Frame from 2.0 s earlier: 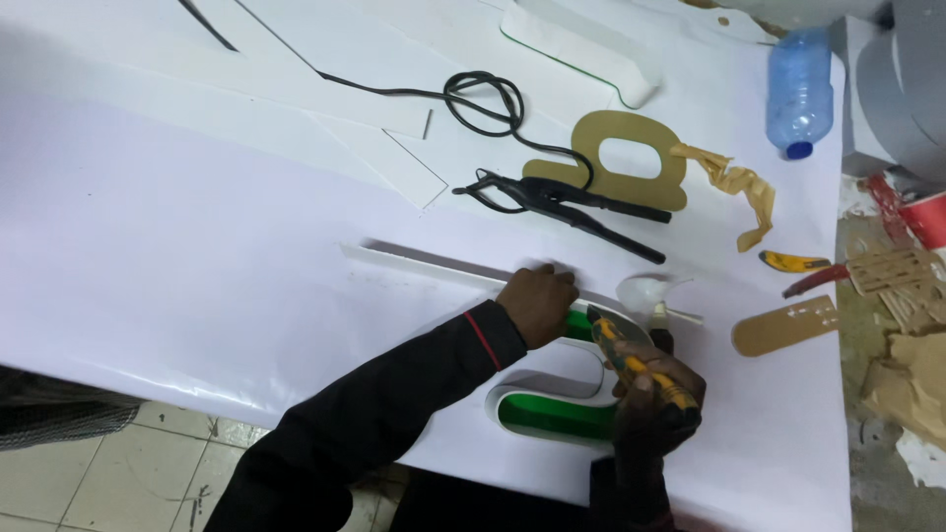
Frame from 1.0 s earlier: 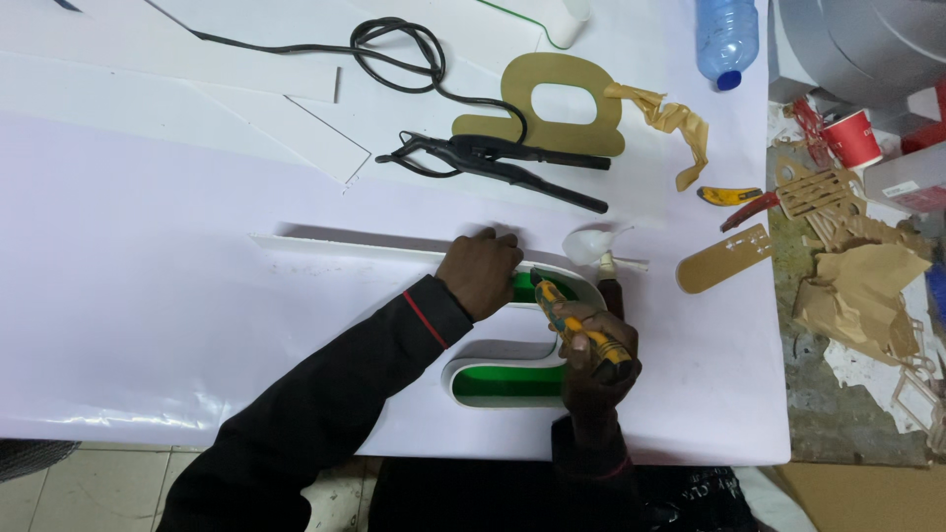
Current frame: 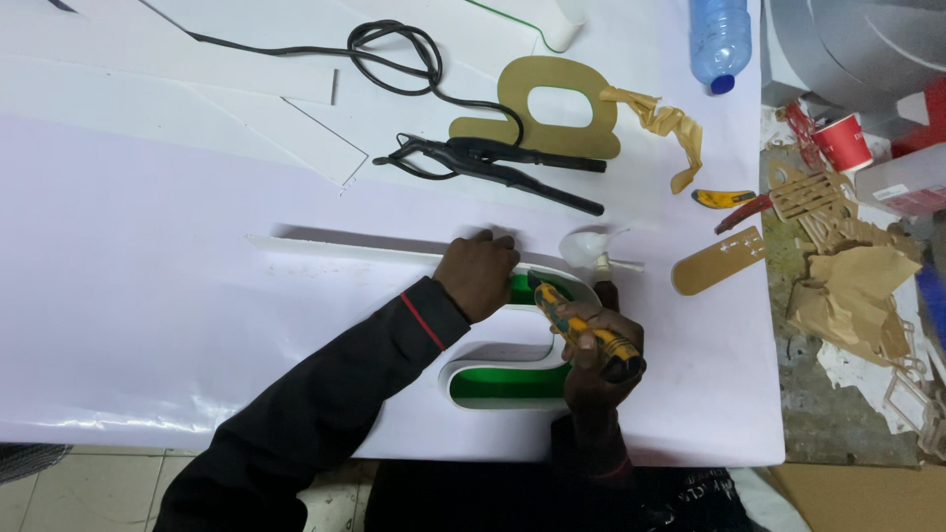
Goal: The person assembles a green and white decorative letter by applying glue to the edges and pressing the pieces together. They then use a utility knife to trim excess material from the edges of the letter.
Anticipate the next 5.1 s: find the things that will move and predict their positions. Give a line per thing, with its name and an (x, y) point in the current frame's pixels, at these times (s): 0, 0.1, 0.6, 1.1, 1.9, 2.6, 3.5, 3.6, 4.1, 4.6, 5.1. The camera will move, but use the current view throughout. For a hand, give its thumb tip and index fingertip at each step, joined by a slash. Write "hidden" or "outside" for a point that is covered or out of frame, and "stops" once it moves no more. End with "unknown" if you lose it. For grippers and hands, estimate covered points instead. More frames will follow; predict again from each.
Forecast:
large yellow and black utility knife: (584, 327) (581, 327) (625, 329) (586, 322) (660, 341) (581, 323) (638, 345) (632, 349) (616, 301) (627, 304) (613, 351)
right hand: (586, 323)/(587, 314) (578, 316)/(582, 310) (622, 333)/(630, 331) (591, 315)/(590, 307) (609, 339)/(615, 336) (588, 320)/(589, 316) (670, 374)/(666, 355) (662, 388)/(652, 363) (613, 327)/(613, 309) (632, 314)/(634, 305) (623, 359)/(629, 355)

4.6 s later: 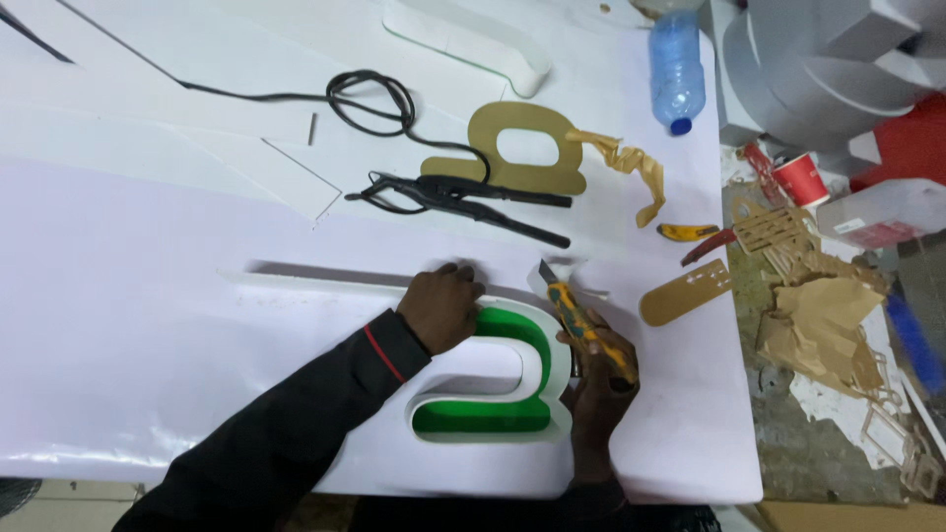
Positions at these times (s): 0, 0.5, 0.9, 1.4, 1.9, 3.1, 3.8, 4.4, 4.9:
large yellow and black utility knife: (587, 331) (572, 377) (557, 347) (545, 329) (539, 328) (542, 325) (536, 327) (570, 347) (628, 362)
right hand: (592, 341)/(594, 332) (576, 383)/(583, 380) (549, 340)/(548, 344) (530, 327)/(529, 331) (520, 322)/(524, 326) (523, 314)/(527, 320) (517, 319)/(519, 323) (556, 355)/(563, 354) (628, 409)/(642, 398)

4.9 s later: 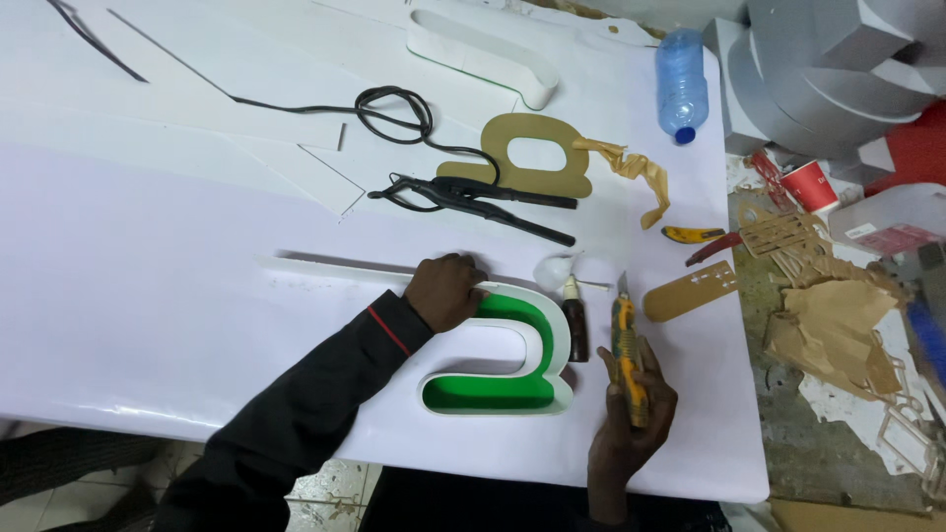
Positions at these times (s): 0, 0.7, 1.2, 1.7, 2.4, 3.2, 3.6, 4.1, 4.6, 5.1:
green and white channel letter: (504, 353) (521, 375) (517, 381) (520, 364) (518, 363) (486, 386) (493, 361) (456, 337) (434, 323) (403, 324)
large yellow and black utility knife: (628, 355) (614, 328) (614, 328) (614, 328) (614, 328) (614, 328) (614, 328) (614, 328) (618, 333) (652, 356)
long white edging strip: (347, 272) (304, 380) (302, 349) (345, 277) (371, 238) (419, 263) (442, 244) (431, 214) (484, 231) (464, 217)
left hand: (485, 294)/(479, 288) (472, 319)/(478, 311) (439, 323)/(483, 312) (461, 299)/(483, 297) (464, 287)/(489, 288) (459, 339)/(422, 313) (487, 308)/(477, 266) (545, 355)/(485, 308) (477, 390)/(478, 283) (477, 342)/(441, 281)
right hand: (618, 388)/(633, 378) (570, 380)/(578, 370) (556, 384)/(561, 357) (555, 371)/(555, 351) (554, 369)/(549, 355) (512, 444)/(525, 408) (528, 411)/(520, 400) (557, 409)/(547, 402) (609, 334)/(639, 314) (646, 343)/(649, 332)

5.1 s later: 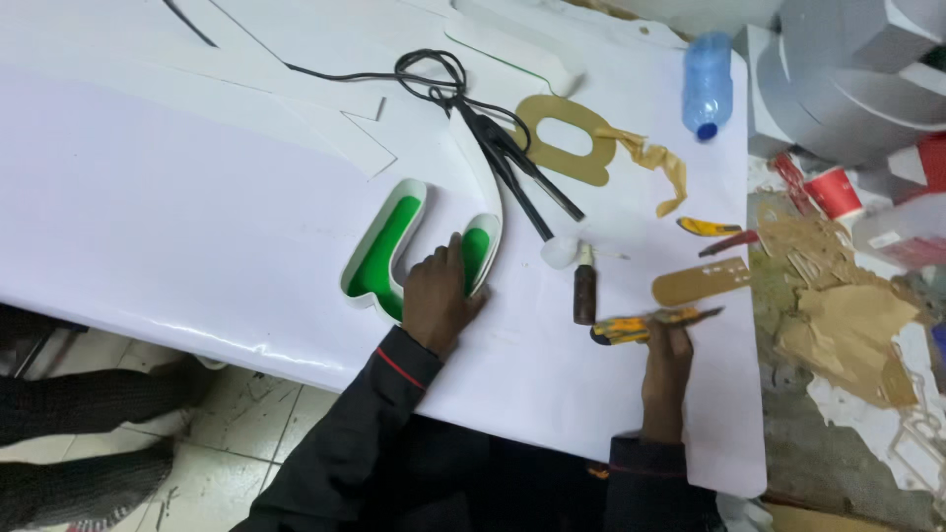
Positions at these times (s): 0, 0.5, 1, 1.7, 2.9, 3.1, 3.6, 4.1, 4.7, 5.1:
green and white channel letter: (414, 260) (396, 278) (460, 229) stops
large yellow and black utility knife: (650, 325) (645, 322) (641, 322) (529, 317) (514, 307) stops
long white edging strip: (479, 166) (524, 248) (585, 247) (575, 250) (573, 247) (574, 247) (576, 250) stops
left hand: (481, 284)/(452, 225) (431, 348)/(449, 283) (491, 293)/(502, 235) (482, 286)/(479, 240) stops
right hand: (644, 308)/(649, 300) (639, 313)/(647, 310) (634, 315)/(639, 315) (519, 310)/(520, 330) (500, 310)/(501, 310) (499, 308)/(502, 310) (494, 307)/(498, 306) (502, 308)/(508, 306) stops

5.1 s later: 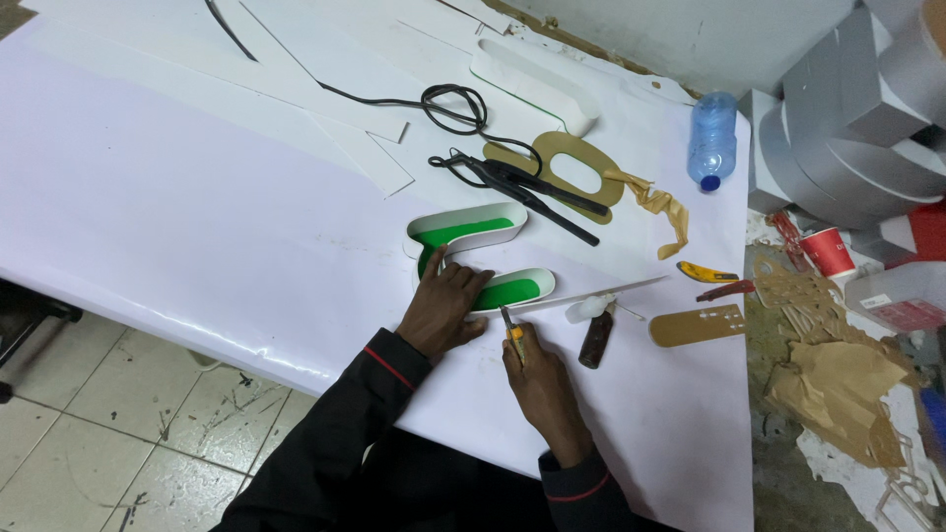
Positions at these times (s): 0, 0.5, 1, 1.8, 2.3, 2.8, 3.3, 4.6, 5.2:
green and white channel letter: (473, 260) (474, 263) (475, 263) (473, 261) (473, 259) (477, 258) (478, 257) (487, 246) (482, 249)
long white edging strip: (588, 294) (590, 295) (590, 295) (584, 294) (585, 298) (590, 297) (591, 298) (616, 287) (613, 285)
left hand: (483, 325)/(492, 273) (482, 320)/(489, 275) (483, 326)/(490, 275) (485, 322)/(489, 276) (485, 320)/(491, 273) (483, 322)/(496, 271) (483, 320)/(495, 267) (485, 306)/(492, 299) (479, 310)/(483, 301)
right hand: (505, 346)/(511, 343) (509, 344)/(508, 347) (505, 340)/(500, 340) (501, 338)/(508, 343) (502, 341)/(511, 336) (503, 344)/(515, 337) (502, 347)/(515, 334) (508, 300)/(507, 293) (510, 297)/(502, 296)

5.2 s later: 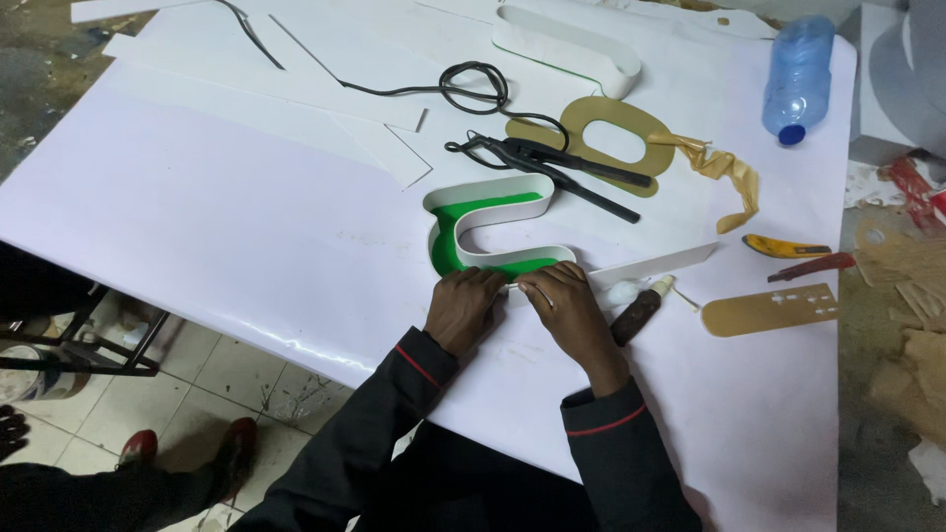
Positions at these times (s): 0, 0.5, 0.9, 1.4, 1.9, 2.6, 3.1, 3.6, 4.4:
green and white channel letter: (495, 236) (494, 235) (491, 238) (494, 227) (496, 231) (496, 230) (489, 229) (497, 244) (508, 255)
long white edging strip: (636, 270) (630, 276) (619, 281) (618, 283) (634, 277) (626, 282) (630, 288) stops
left hand: (497, 300)/(502, 290) (499, 294)/(500, 283) (499, 298)/(499, 289) (500, 292)/(498, 282) (506, 291)/(506, 281) (504, 296)/(503, 282) (492, 289)/(492, 278) (485, 306)/(487, 271) (500, 312)/(507, 286)
right hand: (523, 287)/(515, 285) (520, 289)/(514, 285) (516, 288)/(510, 285) (514, 285)/(508, 279) (524, 284)/(515, 279) (511, 290)/(503, 285) (507, 341)/(528, 313) (493, 336)/(533, 288) (508, 320)/(519, 289)

